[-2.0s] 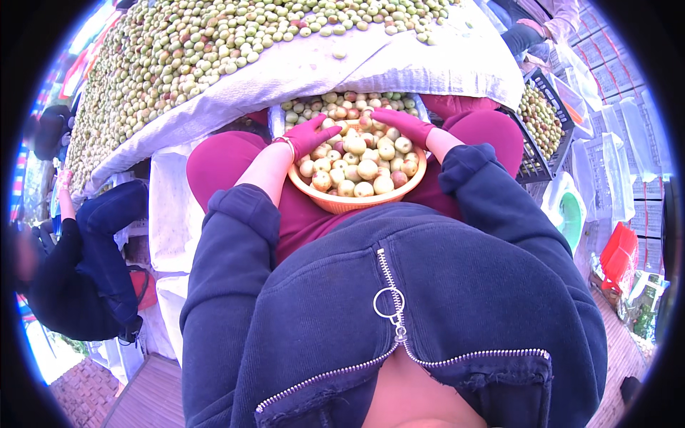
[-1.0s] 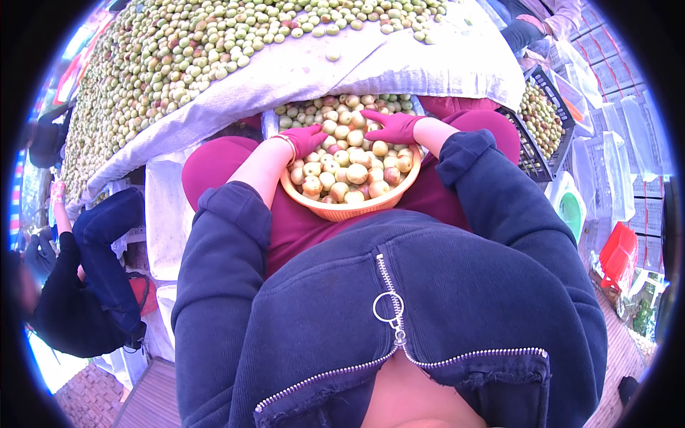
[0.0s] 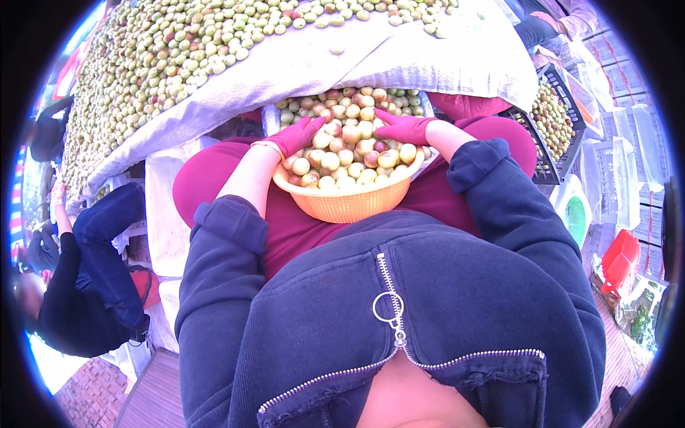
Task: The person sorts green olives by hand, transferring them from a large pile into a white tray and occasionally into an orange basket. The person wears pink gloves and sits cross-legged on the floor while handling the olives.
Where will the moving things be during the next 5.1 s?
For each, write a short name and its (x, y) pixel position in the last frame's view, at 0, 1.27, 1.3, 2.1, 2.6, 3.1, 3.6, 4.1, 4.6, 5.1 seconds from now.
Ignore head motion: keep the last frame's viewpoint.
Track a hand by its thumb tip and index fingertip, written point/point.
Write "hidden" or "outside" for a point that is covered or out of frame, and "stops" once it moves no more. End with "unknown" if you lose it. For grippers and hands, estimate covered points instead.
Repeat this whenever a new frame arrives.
orange plastic basket: (349, 174) (350, 176) (350, 176) (350, 177) (352, 180) (352, 182) (352, 167) (355, 145) (457, 22) (491, 30)
left hand: (325, 121)/(312, 118) (327, 131)/(315, 124) (327, 132)/(316, 126) (326, 138)/(320, 136) (323, 144)/(315, 135) (325, 149)/(319, 142) (311, 121)/(300, 104) (294, 80)/(294, 63) (270, 73)/(276, 63) (282, 113)/(286, 106)
right hand: (375, 136)/(374, 109) (390, 135)/(390, 131) (390, 135)/(390, 132) (393, 133)/(392, 134) (395, 138)/(395, 136) (394, 140)/(394, 141) (399, 119)/(395, 102) (422, 141)/(416, 149) (482, 72)/(490, 64) (499, 43)/(489, 45)

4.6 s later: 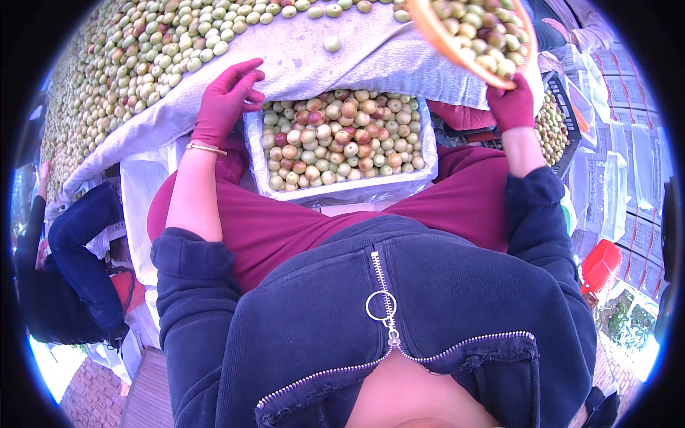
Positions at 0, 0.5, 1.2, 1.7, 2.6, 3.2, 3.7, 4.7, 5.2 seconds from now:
orange plastic basket: (474, 29) (505, 37) stops
reddish yellow olive: hidden hidden hidden hidden hidden (406, 141) (416, 171) hidden hidden
left hand: (253, 76)/(260, 63) (266, 115)/(270, 106) (263, 150)/(255, 146) (262, 159)/(252, 156) (322, 130)/(333, 107) (343, 133)/(347, 113) (263, 141)/(262, 125) (262, 131)/(267, 121) (269, 126)/(277, 115)
right hand: (491, 84)/(500, 76) (509, 51)/(497, 49) (420, 126)/(424, 124) (425, 139)/(427, 133) (374, 133)/(364, 114) (406, 153)/(400, 135) (414, 175)/(411, 165) (324, 141)/(310, 131) (315, 136)/(312, 125)

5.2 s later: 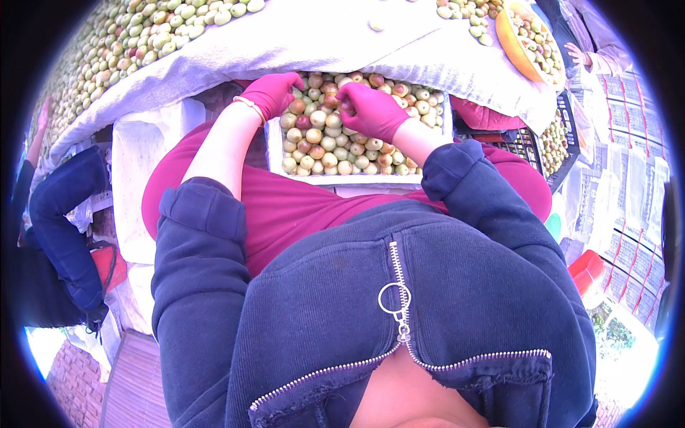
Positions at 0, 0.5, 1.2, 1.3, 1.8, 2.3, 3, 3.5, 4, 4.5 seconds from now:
left hand: (290, 95)/(300, 85) (331, 133)/(342, 113) (296, 154)/(292, 131) (283, 162)/(281, 138) (295, 164)/(295, 144) (305, 172)/(311, 154) (325, 164)/(323, 152) (339, 147)/(341, 135) (330, 175)/(338, 167) (332, 173)/(338, 167)
right hand: (343, 112)/(340, 100) (438, 113)/(441, 102) (435, 140)/(443, 130) (434, 141)/(443, 132) (435, 134)/(440, 126) (373, 153)/(365, 139) (414, 162)/(410, 145) (400, 158)/(397, 145) (384, 140)/(376, 129) (411, 143)/(401, 126)

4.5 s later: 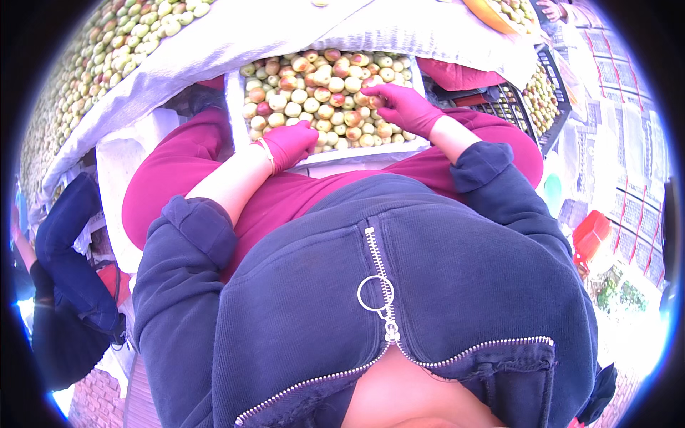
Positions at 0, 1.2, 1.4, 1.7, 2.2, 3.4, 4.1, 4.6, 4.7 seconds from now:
left hand: (303, 155)/(308, 149) (329, 90)/(339, 80) (323, 86)/(323, 73) (261, 84)/(254, 70) (273, 79)/(266, 65) (233, 88)/(238, 61) (238, 87)/(237, 69) (234, 111)/(229, 117) (233, 110)/(227, 115)
right hand: (379, 112)/(366, 96) (354, 101)/(349, 83) (354, 100)/(352, 84) (353, 103)/(353, 88) (365, 100)/(367, 83) (409, 68)/(414, 58) (406, 66)/(410, 62) (409, 80)/(412, 77) (411, 81)/(412, 79)

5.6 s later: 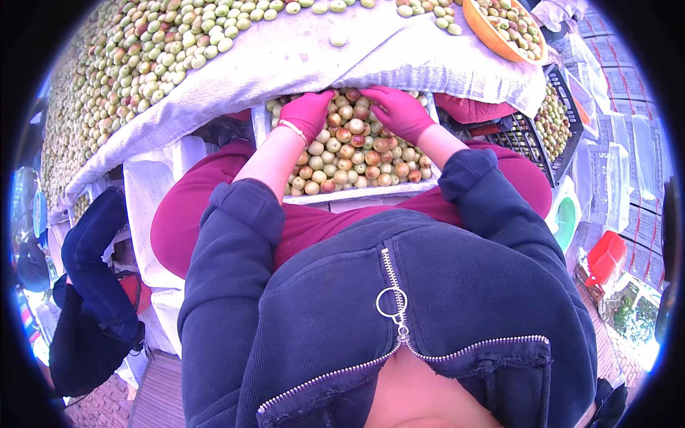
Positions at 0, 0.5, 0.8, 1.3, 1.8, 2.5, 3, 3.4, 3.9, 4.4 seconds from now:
yellow-green olive: hidden (352, 96) (365, 106) (429, 144) hidden hidden hidden hidden hidden hidden
left hand: (326, 108)/(332, 95) (284, 174)/(280, 156) (287, 175)/(285, 168) (285, 174)/(281, 165) (289, 182)/(285, 170) (290, 110)/(300, 85) (295, 109)/(299, 89) (291, 108)/(298, 89) stops
right hand: (374, 108)/(364, 94) (347, 99)/(346, 90) (365, 116)/(365, 99) (429, 152)/(424, 138) (426, 180)/(423, 165) (413, 103)/(417, 89) (403, 92)/(417, 85) (407, 97)/(418, 92) (418, 95)/(424, 89) (410, 100)/(408, 87)

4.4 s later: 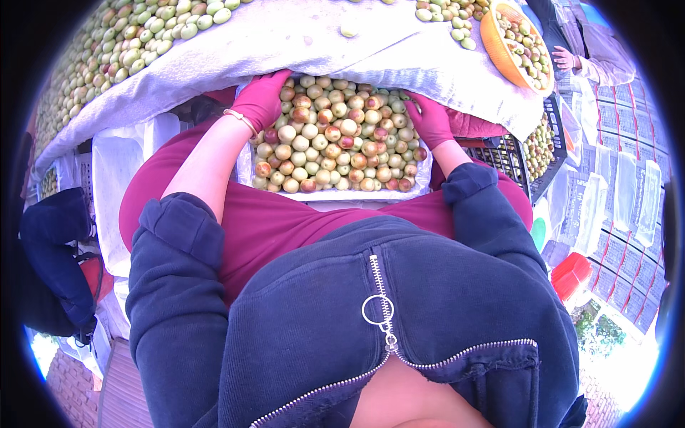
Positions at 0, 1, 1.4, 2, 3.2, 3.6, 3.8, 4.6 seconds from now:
pale yellow-green olive: hidden hidden hidden hidden (310, 109) (333, 132) (336, 133) (338, 135)
left hand: (275, 95)/(290, 72) (278, 92)/(293, 74) (302, 116)/(309, 99) (245, 106)/(246, 90) (275, 185)/(277, 170) (322, 138)/(324, 122) (327, 141)/(329, 122) (333, 131)/(331, 128)
right hand: (405, 105)/(406, 91) (381, 103)/(380, 91) (386, 93)/(385, 85) (377, 89)/(385, 84) (310, 112)/(308, 100) (333, 143)/(334, 120) (337, 147)/(338, 120) (340, 147)/(339, 123)

